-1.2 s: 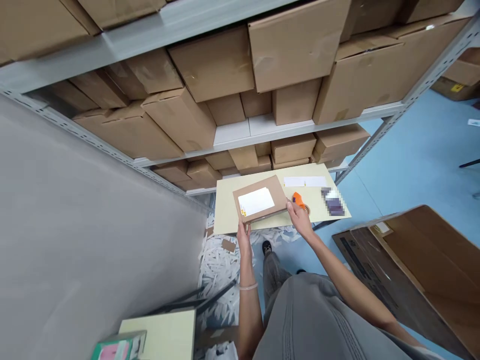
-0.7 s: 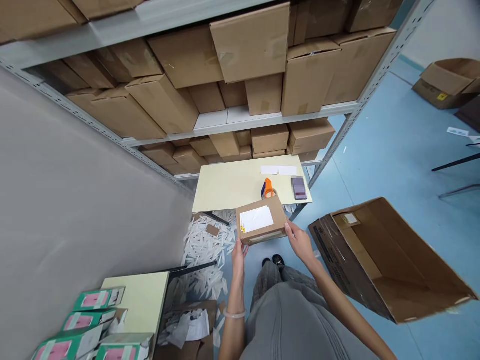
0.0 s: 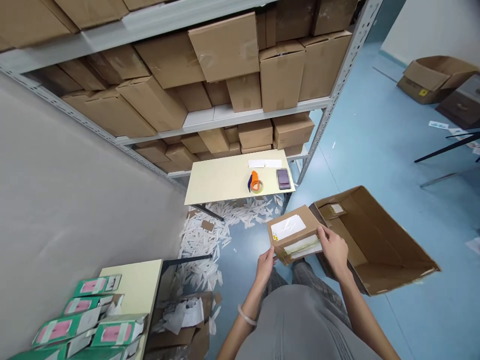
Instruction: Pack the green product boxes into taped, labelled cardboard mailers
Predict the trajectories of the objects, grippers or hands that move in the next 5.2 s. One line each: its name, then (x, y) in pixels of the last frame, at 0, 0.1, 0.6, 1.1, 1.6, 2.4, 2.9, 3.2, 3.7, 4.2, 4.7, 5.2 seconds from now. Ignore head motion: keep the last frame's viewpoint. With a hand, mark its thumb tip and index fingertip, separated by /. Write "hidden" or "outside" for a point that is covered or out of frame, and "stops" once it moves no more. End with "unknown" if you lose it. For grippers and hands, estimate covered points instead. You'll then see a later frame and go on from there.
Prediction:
labelled brown cardboard mailer: (295, 235) (314, 234) (394, 227) (373, 208) (355, 221) hidden hidden hidden hidden hidden hidden hidden
green and pink product box: (117, 333) (117, 333) (117, 333) (117, 333) (117, 333) (117, 333) (117, 333) (117, 333) (117, 333) (114, 334) (122, 327) (123, 282)
left hand: (275, 246)/(279, 249) (294, 245)/(298, 252) unknown
right hand: (320, 228)/(319, 227) (340, 225)/(337, 225) (417, 209)/(412, 212) (389, 196)/(389, 192) (362, 191)/(357, 191) (279, 214)/(278, 215) (210, 216)/(210, 208) (158, 229)/(158, 224) (120, 317)/(124, 312) (106, 351)/(117, 340) (98, 354)/(113, 346) (81, 317)/(97, 306)

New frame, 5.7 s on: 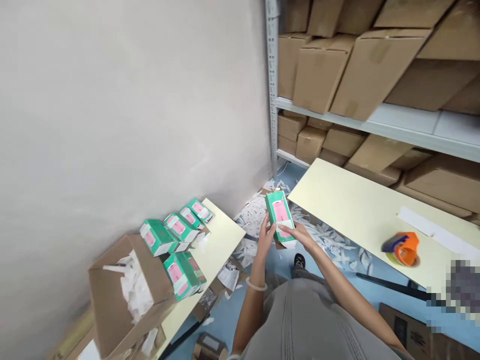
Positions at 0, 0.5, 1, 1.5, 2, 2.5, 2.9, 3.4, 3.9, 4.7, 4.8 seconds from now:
green and pink product box: (281, 216) (357, 199) (360, 174) (368, 175) (358, 177) (359, 178) (370, 168) (370, 167) (367, 165) (384, 141) (387, 138)
pale green bottle with silver lid: hidden hidden hidden (370, 178) (353, 185) (351, 188) (355, 183) (353, 184) (350, 185) (359, 175) (361, 172)
left hand: (276, 224)/(270, 213) (350, 206)/(343, 198) (354, 181)/(349, 175) (360, 184)/(354, 170) (358, 186)/(347, 173) (356, 187)/(349, 175) (356, 186)/(353, 177) (352, 190)/(354, 179) (347, 195)/(353, 179) (353, 182)/(362, 170) (355, 180)/(364, 168)
right hand: (281, 229)/(281, 226) (350, 207)/(346, 209) (352, 181)/(346, 189) (350, 189)/(351, 188) (344, 195)/(350, 189) (344, 201)/(351, 190) (357, 193)/(369, 180) (355, 186)/(352, 183) (353, 188)/(353, 182) (361, 179)/(364, 171) (364, 177)/(365, 169)

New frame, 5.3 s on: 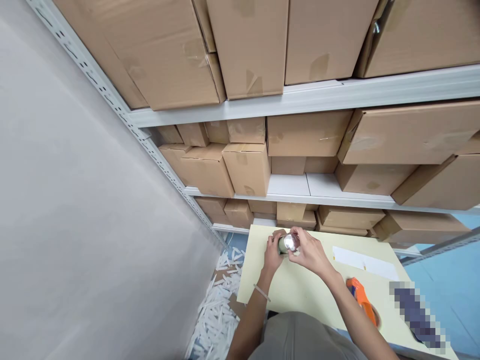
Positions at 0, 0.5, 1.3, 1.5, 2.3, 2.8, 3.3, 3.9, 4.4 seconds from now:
green and pink product box: (281, 242) (278, 251) (269, 237) (280, 258) stops
pale green bottle with silver lid: (287, 244) (293, 243) (302, 241) (302, 245) (292, 224) (299, 182) (303, 190) (303, 197) (298, 187)
left hand: (286, 254)/(282, 236) (281, 261)/(270, 235) (280, 266)/(268, 235) (288, 257)/(283, 236) (297, 222)/(288, 211) (295, 178)/(296, 174) (288, 173)/(294, 171) (281, 174)/(298, 171) (288, 181)/(297, 181)
right hand: (294, 251)/(291, 236) (303, 246)/(308, 228) (310, 237)/(316, 222) (310, 239)/(317, 223) (307, 228)/(301, 212) (314, 196)/(304, 188) (321, 200)/(298, 198) (320, 210)/(304, 208) (328, 205)/(298, 208)

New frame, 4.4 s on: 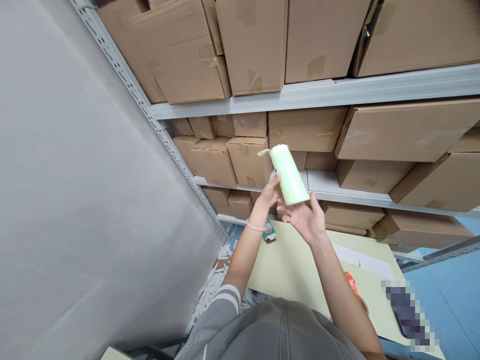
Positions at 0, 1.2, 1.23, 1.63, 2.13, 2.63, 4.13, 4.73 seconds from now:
pale green bottle with silver lid: (289, 175) (278, 152) (278, 148) (288, 129) (288, 145) (284, 156) (305, 197) (289, 208)
left hand: (280, 169)/(290, 170) (273, 158)/(281, 155) (272, 154)/(280, 152) (271, 131)/(288, 130) (278, 145)/(294, 139) (271, 157)/(287, 156) (291, 210)/(284, 185) (286, 218)/(276, 197)
right hand: (313, 191)/(287, 193) (302, 171)/(288, 172) (301, 169)/(291, 168) (305, 153)/(298, 157) (318, 159)/(291, 166) (296, 178)/(290, 176) (314, 191)/(309, 188) (305, 204)/(295, 204)

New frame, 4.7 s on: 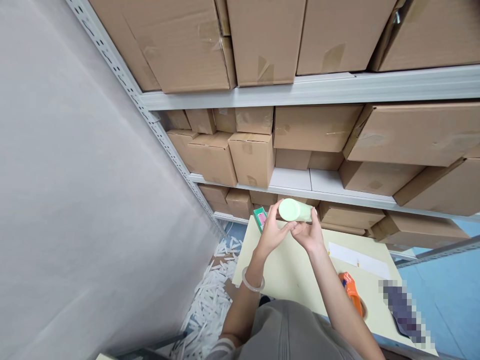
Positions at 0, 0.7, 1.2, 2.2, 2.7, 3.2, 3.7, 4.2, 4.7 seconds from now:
green and pink product box: (262, 219) hidden hidden (271, 239) (279, 250) (281, 253) (284, 249) (281, 249) (279, 245)
pale green bottle with silver lid: (295, 211) (302, 234) (306, 235) (289, 223) (286, 241) (284, 249) hidden hidden hidden
right hand: (312, 207)/(301, 206) (298, 236)/(304, 229) (304, 238)/(309, 231) (287, 232)/(293, 218) (282, 249)/(287, 239) (278, 257)/(282, 244) (286, 243)/(291, 236) unknown

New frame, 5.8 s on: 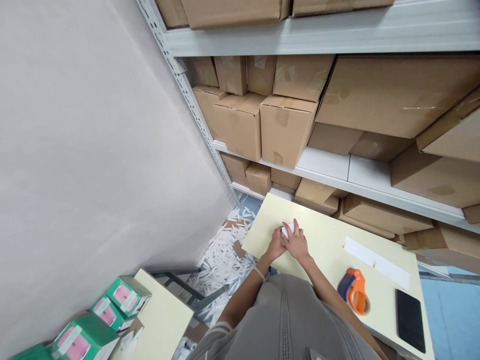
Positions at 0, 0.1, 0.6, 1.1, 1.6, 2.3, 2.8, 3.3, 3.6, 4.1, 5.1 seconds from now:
green and pink product box: (288, 231) (289, 231) (288, 233) (287, 229) (281, 221) (274, 195) (273, 198) (277, 196) stops
left hand: (290, 246)/(284, 228) (291, 247)/(285, 228) (291, 247)/(285, 228) (292, 241)/(284, 223) (282, 230)/(279, 214) (279, 204)/(275, 189) (279, 205)/(272, 191) (277, 208)/(275, 190) (280, 205)/(268, 189) (278, 207)/(273, 195) (277, 207)/(272, 190)
right hand: (284, 234)/(283, 224) (285, 234)/(283, 224) (284, 234)/(283, 223) (281, 230)/(284, 217) (279, 225)/(278, 212) (276, 201)/(276, 184) (275, 203)/(273, 185) (277, 204)/(280, 189) (280, 197)/(280, 190) (280, 201)/(277, 193) (280, 204)/(281, 191)

